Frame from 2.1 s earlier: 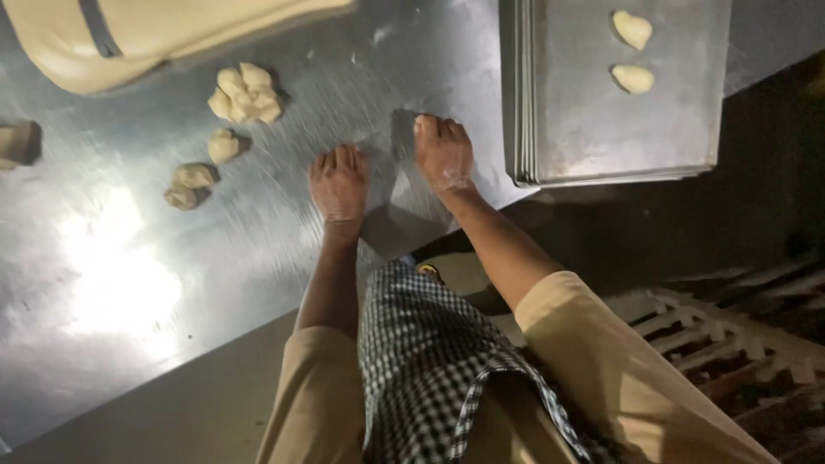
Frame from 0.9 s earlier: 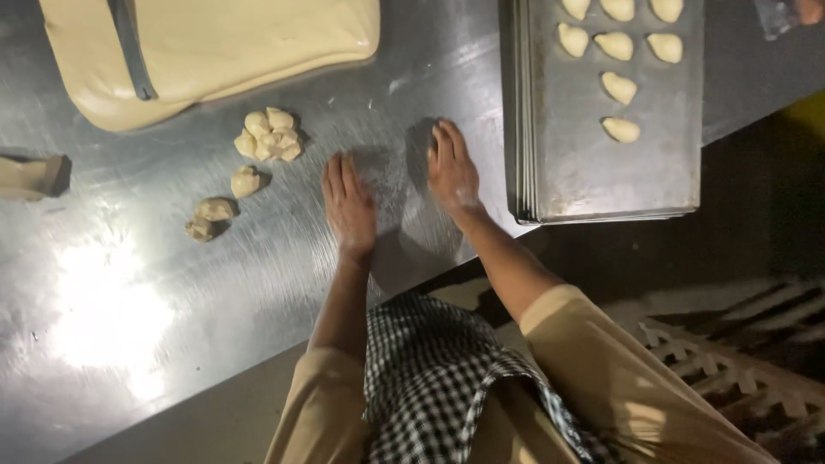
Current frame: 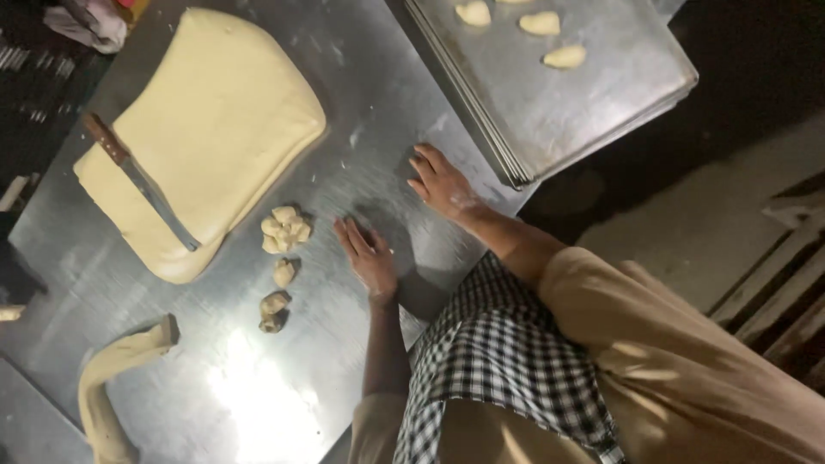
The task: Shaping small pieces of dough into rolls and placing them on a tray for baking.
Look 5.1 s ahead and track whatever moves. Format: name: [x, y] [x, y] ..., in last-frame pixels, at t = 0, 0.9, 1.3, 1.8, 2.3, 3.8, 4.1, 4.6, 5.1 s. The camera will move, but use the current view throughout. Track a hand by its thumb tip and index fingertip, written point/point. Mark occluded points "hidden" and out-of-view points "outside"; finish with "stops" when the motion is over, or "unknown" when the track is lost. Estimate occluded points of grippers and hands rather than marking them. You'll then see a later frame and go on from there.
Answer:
small dough roll: [388, 250] [475, 95] [507, 45] [502, 47] [497, 62] stops
small dough roll: hidden outside [575, 4] outside [577, 17] stops
left hand: [374, 238]/[351, 225] [469, 100]/[465, 90] [518, 41]/[506, 27] [522, 54]/[494, 40] [344, 246]/[318, 249] [399, 295]/[386, 289] [377, 254]/[361, 253] [420, 289]/[411, 282] [366, 223]/[354, 220]
right hand: [419, 187]/[423, 166] [574, 12]/outside [578, 12]/outside [588, 15]/outside [593, 90]/[585, 81] [453, 223]/[453, 217] [423, 202]/[425, 188] [452, 233]/[447, 229] [399, 177]/[398, 168]

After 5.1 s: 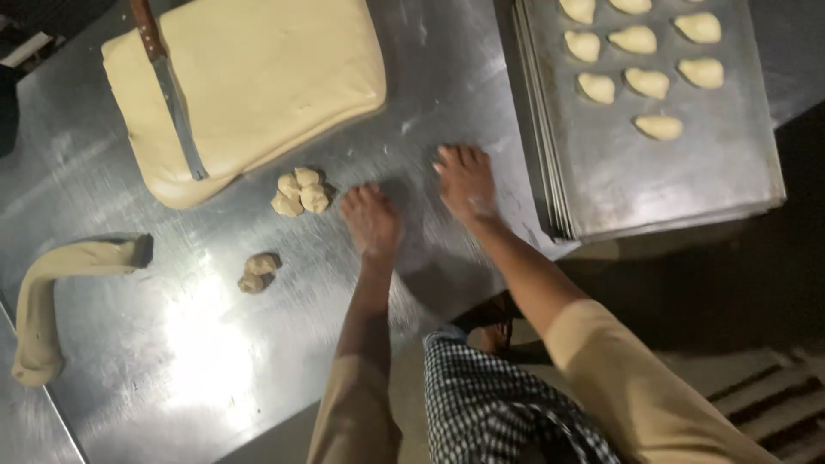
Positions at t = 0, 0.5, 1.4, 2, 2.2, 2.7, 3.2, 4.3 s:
left hand: [384, 203]/[373, 195] [385, 273]/[377, 267] [381, 296]/[376, 288] [406, 254]/[397, 243] [389, 282]/[379, 272] [383, 210]/[375, 203] [376, 262]/[367, 251] [365, 234]/[354, 225]
right hand: [440, 170]/[442, 160] [480, 233]/[476, 217] [473, 238]/[470, 213] [450, 217]/[450, 190] [474, 238]/[466, 215] [435, 178]/[438, 162] [478, 214]/[474, 197] [454, 183]/[456, 172]

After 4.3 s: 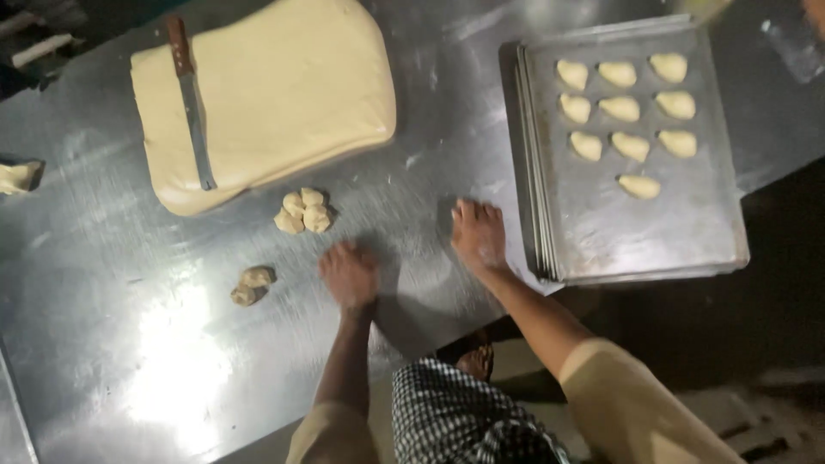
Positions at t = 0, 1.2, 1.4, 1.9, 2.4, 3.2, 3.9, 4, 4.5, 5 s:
small dough roll: hidden hidden hidden hidden hidden hidden hidden hidden [479, 225] [593, 186]
small dough roll: hidden [451, 240] [450, 234] [449, 217] [446, 206] hidden hidden hidden [604, 201] [686, 179]
left hand: [364, 255]/[355, 246] [386, 266]/[381, 258] [387, 274]/[381, 273] [376, 234]/[369, 240] [377, 220]/[372, 227] [368, 224]/[353, 206] [381, 218]/[374, 207] [387, 232]/[382, 222] [476, 239]/[473, 219] [611, 188]/[604, 170]
right hand: [453, 215]/[456, 205] [458, 235]/[461, 226] [459, 252]/[459, 244] [448, 220]/[453, 213] [444, 203]/[449, 196] [447, 205]/[452, 185] [460, 204]/[463, 183] [452, 207]/[461, 196] [596, 212]/[609, 195] [697, 179]/[713, 161]

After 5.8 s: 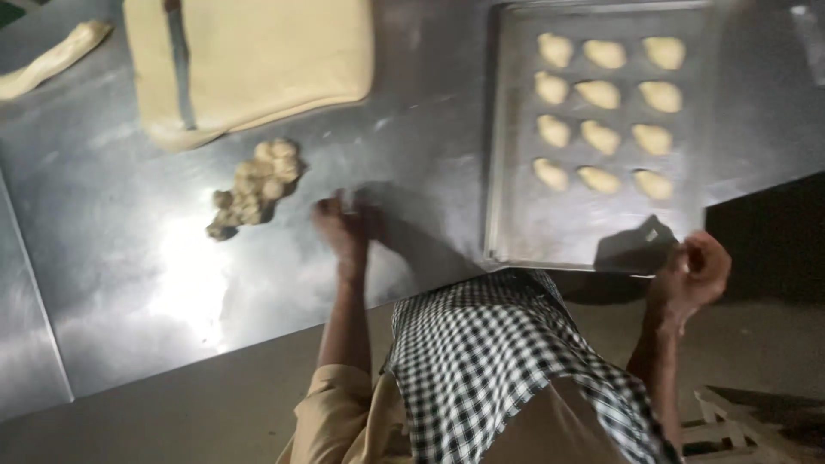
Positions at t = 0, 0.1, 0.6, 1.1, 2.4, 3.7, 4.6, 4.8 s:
left hand: [362, 201]/[345, 191] [311, 208]/[287, 200] [276, 208]/[250, 183] [259, 194]/[249, 171] [367, 202]/[353, 199] [374, 206]/[367, 200] [362, 186]/[355, 176] [358, 242]/[354, 231]
right hand: [678, 240]/[686, 238] [656, 248]/[657, 246] [445, 254]/[443, 243] [401, 268]/[394, 254] [407, 182]/[412, 170] [393, 190]/[394, 176] [385, 172]/[389, 159] [402, 225]/[401, 209]

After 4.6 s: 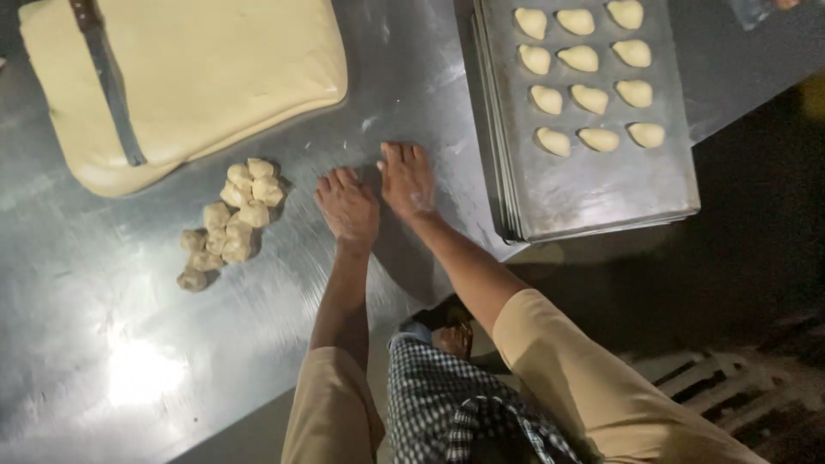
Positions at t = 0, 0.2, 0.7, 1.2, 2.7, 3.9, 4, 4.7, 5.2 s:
small dough roll: hidden hidden hidden hidden [401, 153] [395, 210] [395, 207] [391, 193] [395, 195]
left hand: [357, 191]/[348, 183] [364, 254]/[357, 243] [331, 209]/[321, 199] [355, 267]/[345, 255] [339, 205]/[326, 197] [346, 228]/[337, 219] [348, 240]/[338, 231] [341, 199]/[335, 202] [334, 184]/[327, 183]
right hand: [382, 171]/[384, 155] [409, 225]/[405, 208] [411, 175]/[409, 160] [415, 231]/[413, 210] [395, 158]/[402, 151] [397, 202]/[399, 191] [407, 223]/[408, 211] [390, 194]/[395, 184] [386, 179]/[391, 170]

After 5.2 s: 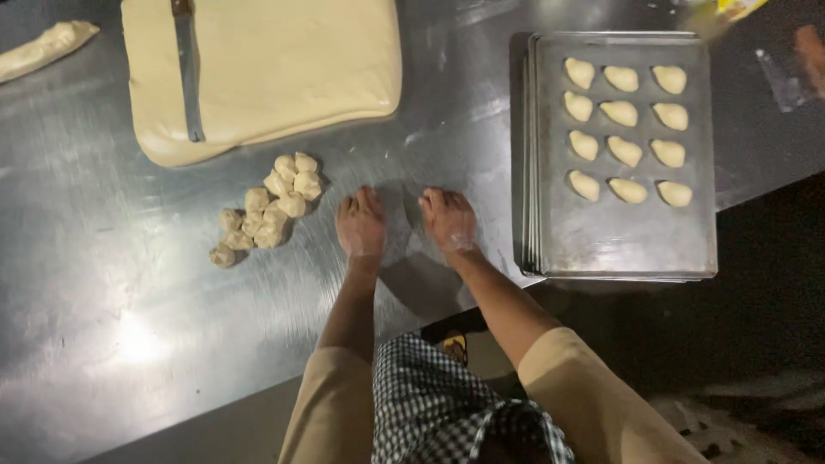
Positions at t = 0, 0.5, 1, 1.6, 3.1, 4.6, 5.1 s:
small dough roll: [430, 222] [434, 225] [439, 229] [433, 230] [636, 235] stops
left hand: [375, 202]/[368, 199] [369, 207]/[362, 184] [378, 214]/[363, 190] [386, 215]/[384, 192] [608, 241]/[597, 226] [308, 253]/[288, 247] [293, 220]/[284, 210]
right hand: [424, 206]/[430, 199] [427, 212]/[431, 193] [428, 214]/[439, 190] [433, 208]/[445, 190] [642, 251]/[647, 228] [368, 385]/[345, 364] [322, 191]/[303, 181]

